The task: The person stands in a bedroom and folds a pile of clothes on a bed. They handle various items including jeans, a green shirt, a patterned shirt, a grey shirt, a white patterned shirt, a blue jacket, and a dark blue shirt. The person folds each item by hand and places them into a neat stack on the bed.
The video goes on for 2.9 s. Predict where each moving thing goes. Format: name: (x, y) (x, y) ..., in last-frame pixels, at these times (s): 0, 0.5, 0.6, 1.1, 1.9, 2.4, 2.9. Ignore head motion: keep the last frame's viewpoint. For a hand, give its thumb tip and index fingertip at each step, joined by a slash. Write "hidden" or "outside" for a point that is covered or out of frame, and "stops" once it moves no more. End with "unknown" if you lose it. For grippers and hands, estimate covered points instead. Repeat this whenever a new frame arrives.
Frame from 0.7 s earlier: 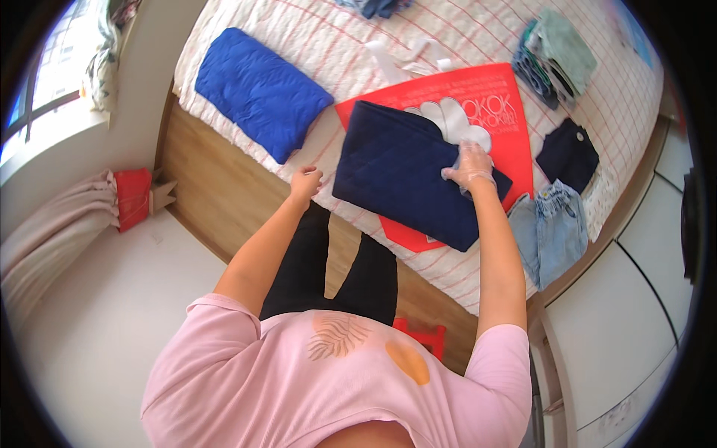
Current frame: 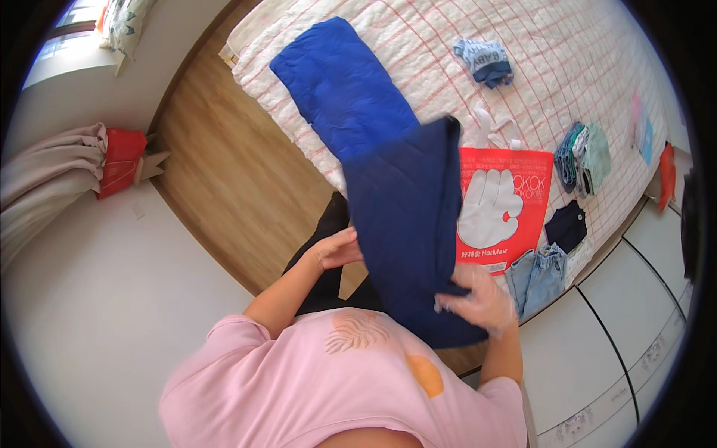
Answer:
navy quilted garment: (408, 230) (342, 98) (340, 97) (354, 101) (388, 127) stops
light blue jeans: (537, 279) (537, 279) (537, 279) (537, 279) (541, 285) (539, 293) (547, 312)
left hand: (353, 228)/(371, 218) (312, 108)/(313, 103) (309, 109)/(311, 101) (356, 106)/(355, 78) (397, 215)/(399, 212) (467, 287)/(468, 283) (460, 277)/(460, 272)
right hand: (444, 295)/(446, 272) (408, 136)/(419, 114) (407, 139)/(417, 119) (440, 162)/(450, 155) (538, 272)/(548, 269) (515, 281)/(532, 278) (541, 304)/(554, 302)

